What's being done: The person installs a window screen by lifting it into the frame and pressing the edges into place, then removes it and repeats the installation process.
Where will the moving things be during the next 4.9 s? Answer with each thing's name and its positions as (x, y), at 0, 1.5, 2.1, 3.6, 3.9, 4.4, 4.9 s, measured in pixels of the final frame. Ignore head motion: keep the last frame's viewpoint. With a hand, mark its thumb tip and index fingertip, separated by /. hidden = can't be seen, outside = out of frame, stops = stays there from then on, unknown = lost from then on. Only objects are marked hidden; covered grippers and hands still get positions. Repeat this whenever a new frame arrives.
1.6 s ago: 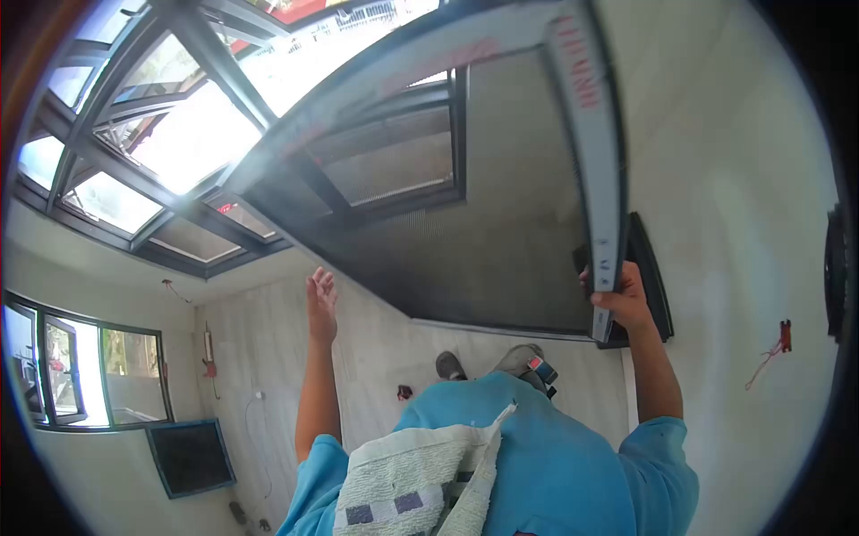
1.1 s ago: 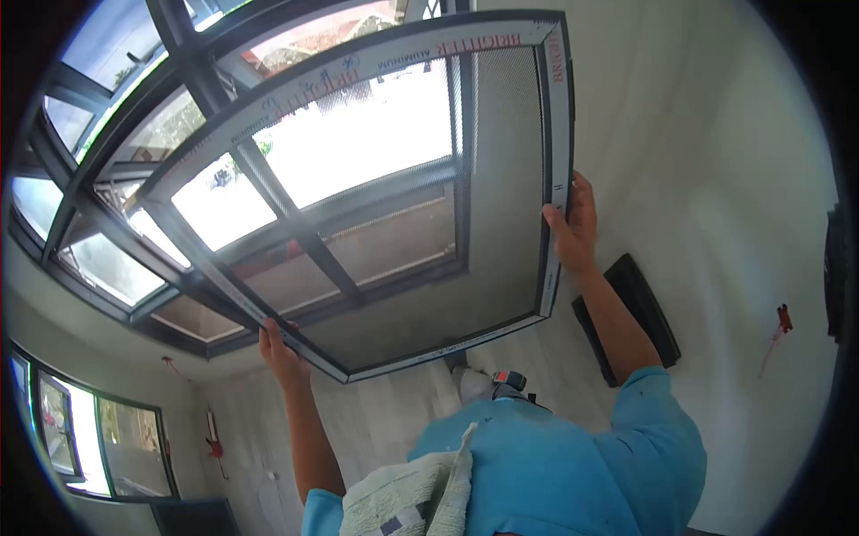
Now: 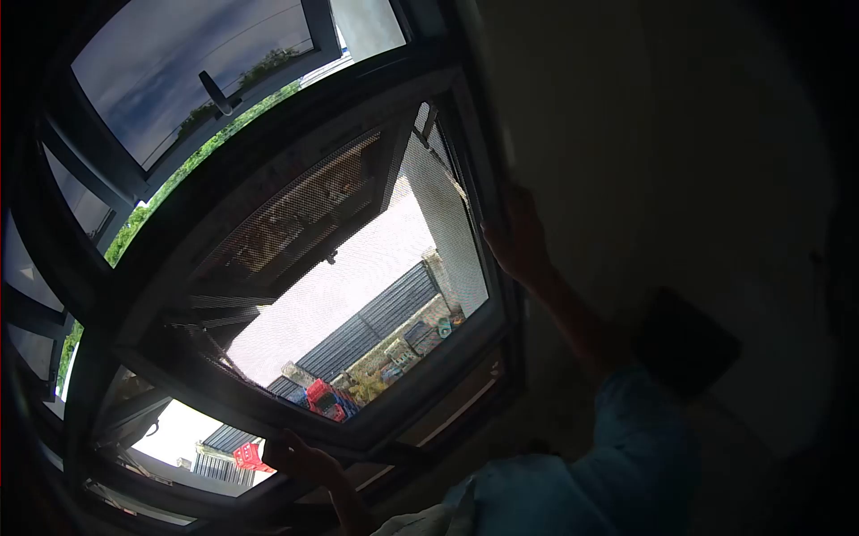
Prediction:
aluminum-framed mesh window screen: (342, 275) (360, 369) (312, 284) (358, 274) (358, 280) (341, 306) (335, 280)
left hand: (281, 430)/(278, 435) (288, 425)/(277, 434) (289, 430)/(274, 434) (308, 435)/(297, 431) (294, 441)/(285, 436) (284, 433)/(273, 429) (286, 426)/(271, 432)
right hand: (488, 222)/(504, 180) (483, 226)/(498, 200) (490, 233)/(508, 200) (498, 169)/(507, 142) (484, 167)/(497, 143) (485, 170)/(503, 139) (480, 196)/(498, 158)

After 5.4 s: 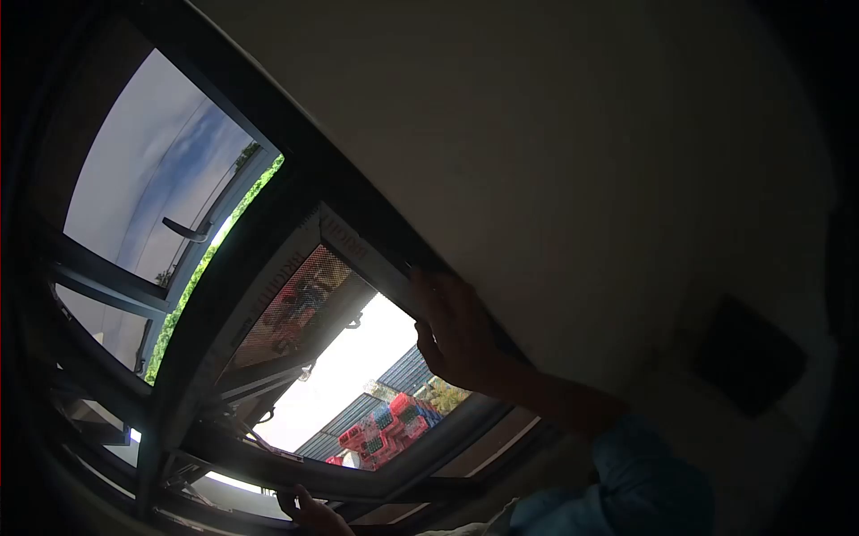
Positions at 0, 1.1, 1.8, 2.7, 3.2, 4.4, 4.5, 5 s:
aluminum-framed mesh window screen: (329, 368) (325, 381) (354, 405) (365, 416) (340, 393) (319, 372) stops
right hand: (428, 322)/(420, 271) (449, 335)/(441, 286) (508, 380)/(507, 349) (514, 403)/(520, 403) (508, 401)/(507, 392) (404, 301)/(386, 256) stops

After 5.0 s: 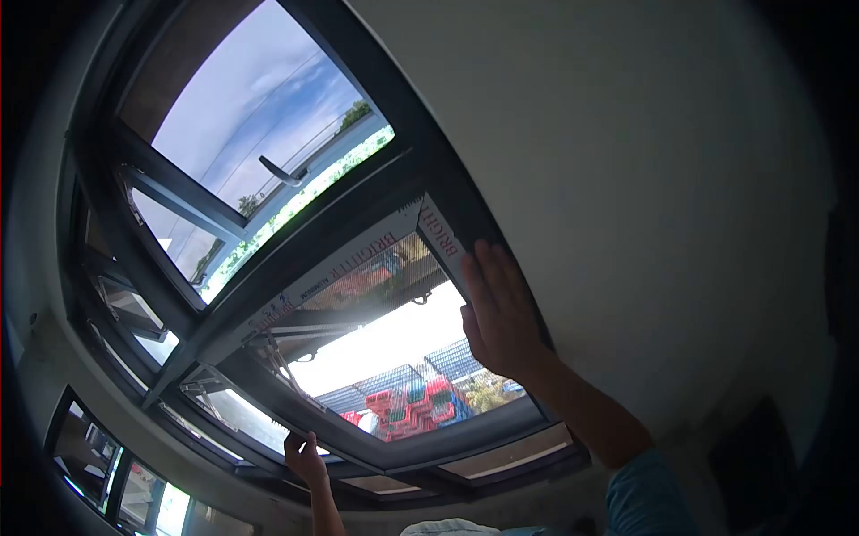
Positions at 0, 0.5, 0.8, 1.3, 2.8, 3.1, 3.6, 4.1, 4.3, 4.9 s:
aluminum-framed mesh window screen: (376, 342) (335, 368) (337, 374) (355, 378) (407, 402) (400, 394) (387, 381) (376, 369) (353, 363) (386, 328)
left hand: (311, 436)/(301, 433) (306, 435)/(291, 430) (305, 438)/(290, 430) (312, 449)/(292, 431) (330, 444)/(321, 444) (340, 452)/(333, 448) (342, 454)/(336, 449) (341, 446)/(328, 444) (341, 445)/(331, 443) (327, 435)/(318, 434)
right hand: (476, 306)/(473, 256) (461, 303)/(471, 253) (481, 272)/(495, 231) (474, 253)/(485, 214) (515, 258)/(546, 224) (490, 282)/(522, 242) (530, 266)/(557, 228) (504, 284)/(526, 248) (471, 295)/(512, 254) (419, 342)/(438, 351)

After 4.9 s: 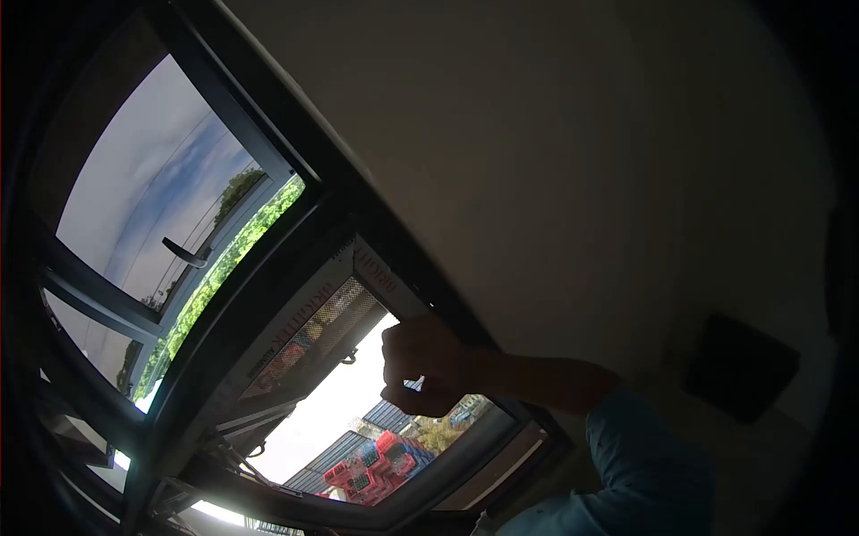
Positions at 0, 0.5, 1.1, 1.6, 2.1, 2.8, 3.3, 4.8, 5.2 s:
aluminum-framed mesh window screen: (329, 395) (301, 436) (285, 442) (282, 443) (303, 440) (328, 409) (329, 409) outside outside
left hand: (318, 519)/(308, 521) (322, 529)/(310, 529) (323, 524)/(314, 524) (322, 527)/(312, 526) (322, 527)/(310, 525) (325, 527)/(311, 530) (318, 528)/(310, 530) outside outside
right hand: (387, 386)/(409, 388) (407, 406)/(431, 392) (424, 391)/(451, 383) (422, 396)/(448, 386) (421, 397)/(441, 390) (424, 336)/(399, 303) (423, 343)/(399, 314) outside outside

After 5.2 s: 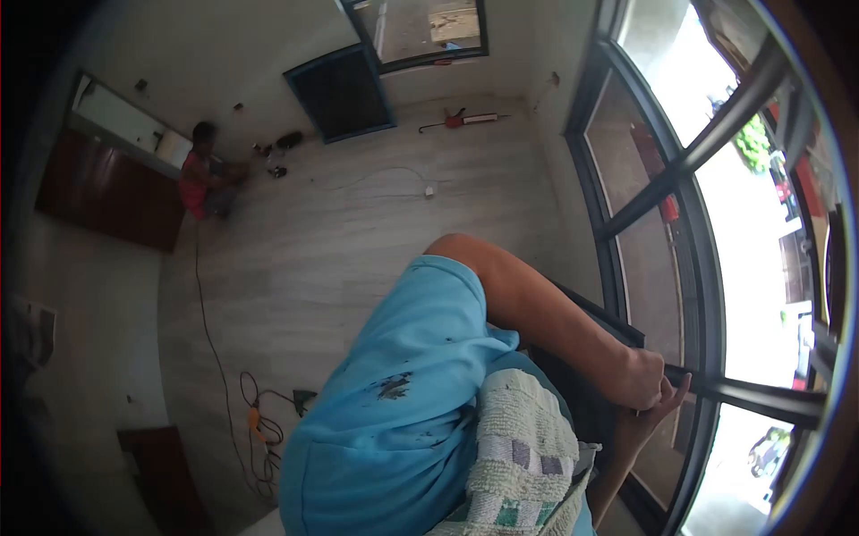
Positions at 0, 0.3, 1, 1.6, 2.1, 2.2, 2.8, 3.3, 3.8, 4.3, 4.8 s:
aluminum-framed mesh window screen: (584, 389) (641, 436) (768, 383) (738, 140) (696, 75) (688, 58) (664, 25) (679, 43) (681, 32) (700, 21) (686, 5)
left hand: (630, 390)/(631, 384) (652, 396)/(666, 389) (672, 204)/(675, 185) (608, 82)/(608, 82) (600, 55)/(598, 48) (602, 39)/(600, 35) (600, 13)/(594, 8) (601, 27)/(596, 18) (600, 23)/(593, 17) (603, 27)/(596, 20) outside
right hand: (638, 382)/(674, 368) (553, 477)/(568, 474) (616, 533)/(627, 523) (714, 371)/(732, 380) (759, 258)/(774, 265) (761, 225)/(776, 229) (761, 129)/(778, 150) (764, 151)/(774, 160) (763, 121)/(767, 132) (738, 81)/(752, 102) (736, 119)/(747, 136)

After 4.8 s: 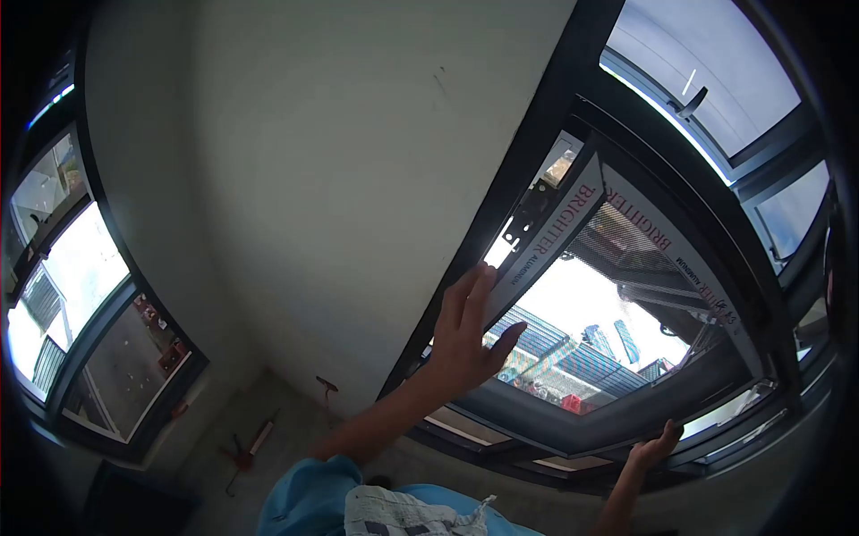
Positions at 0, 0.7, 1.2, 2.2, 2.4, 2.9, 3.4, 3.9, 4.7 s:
aluminum-framed mesh window screen: (617, 322) (623, 311) (622, 310) (588, 335) (577, 349) (575, 350) (574, 355) (587, 340) (613, 306)
left hand: (518, 325)/(487, 267) (547, 256)/(528, 192) (545, 243)/(519, 189) (534, 260)/(516, 196) (521, 255)/(507, 206) (521, 242)/(511, 217) (512, 233)/(512, 222) (507, 252)/(502, 221) (530, 258)/(513, 195)
right hand: (668, 422)/(672, 418) (685, 413)/(687, 410) (685, 408)/(690, 407) (689, 397)/(697, 401) (689, 396)/(697, 399) (687, 395)/(692, 395) (687, 395)/(693, 392) (688, 399)/(694, 399) (687, 402)/(697, 400)

